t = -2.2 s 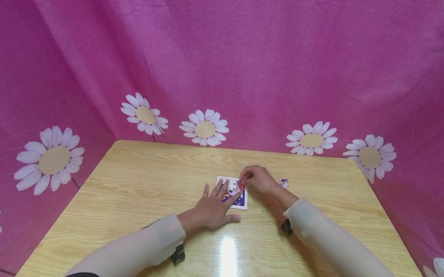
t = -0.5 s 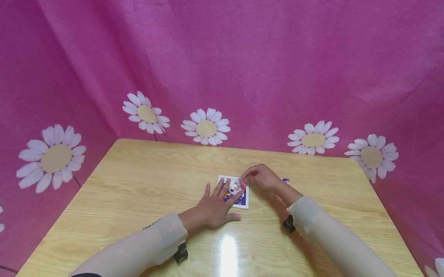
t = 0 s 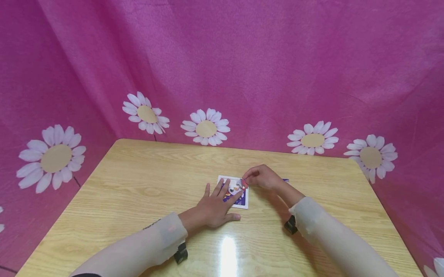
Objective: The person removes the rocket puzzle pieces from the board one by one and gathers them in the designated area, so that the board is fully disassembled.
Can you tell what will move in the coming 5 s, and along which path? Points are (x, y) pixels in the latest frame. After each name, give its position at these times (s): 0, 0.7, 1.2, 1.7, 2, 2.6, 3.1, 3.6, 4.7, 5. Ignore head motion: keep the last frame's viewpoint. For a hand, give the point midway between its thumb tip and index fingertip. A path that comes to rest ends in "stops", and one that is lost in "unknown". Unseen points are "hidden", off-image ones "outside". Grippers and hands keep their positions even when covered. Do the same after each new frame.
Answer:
red and purple puzzle piece: (243, 184) (250, 186) (259, 186) (272, 185) (281, 184) (293, 183) (300, 184) stops
right hand: (246, 179) (254, 182) (263, 181) (275, 179) (282, 178) (294, 177) (300, 178) (301, 179) (291, 175) (279, 173)

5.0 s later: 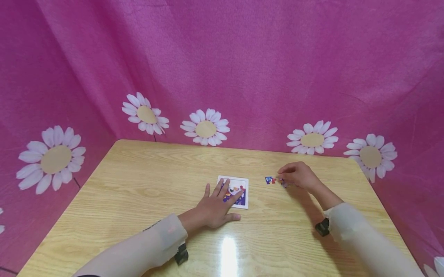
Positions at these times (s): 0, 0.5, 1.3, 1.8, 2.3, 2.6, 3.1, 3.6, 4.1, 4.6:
right hand: (279, 173) (260, 174) (241, 179) (242, 180) (241, 181) (241, 181) (234, 180) (227, 179) stops

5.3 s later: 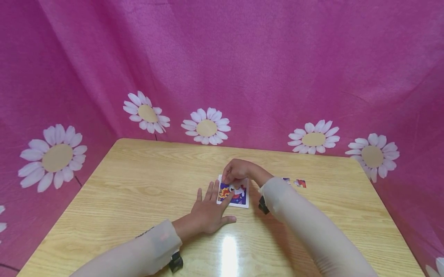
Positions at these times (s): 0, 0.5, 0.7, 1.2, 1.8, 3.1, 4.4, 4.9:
blue and orange puzzle piece: (225, 189) (226, 187) (228, 186) (235, 185) (251, 188) (274, 196) stops
right hand: (228, 180) (228, 178) (230, 177) (237, 175) (251, 179) (274, 187) (270, 183) (261, 181)

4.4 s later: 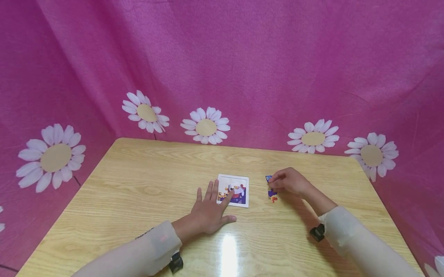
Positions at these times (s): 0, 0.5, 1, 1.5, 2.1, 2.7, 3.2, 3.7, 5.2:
right hand: (270, 183) (260, 181) (249, 178) (240, 177) (240, 177) (240, 178) (235, 180) stops

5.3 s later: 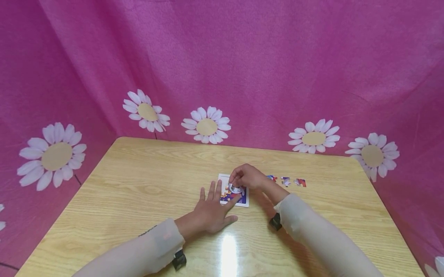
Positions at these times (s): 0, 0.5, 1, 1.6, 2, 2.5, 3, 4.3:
white rocket-body puzzle piece: (234, 189) (234, 189) (235, 188) (234, 186) (235, 186) (240, 185) (251, 186) (282, 191)
right hand: (235, 182) (235, 182) (235, 184) (235, 181) (236, 180) (243, 178) (252, 180) (281, 186)

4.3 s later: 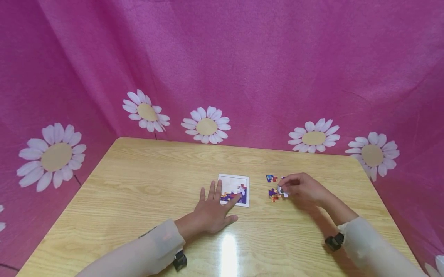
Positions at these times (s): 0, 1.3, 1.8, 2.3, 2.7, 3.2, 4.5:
right hand: (281, 186) (289, 190) (290, 190) (289, 189) (284, 186) (273, 182) (244, 178)

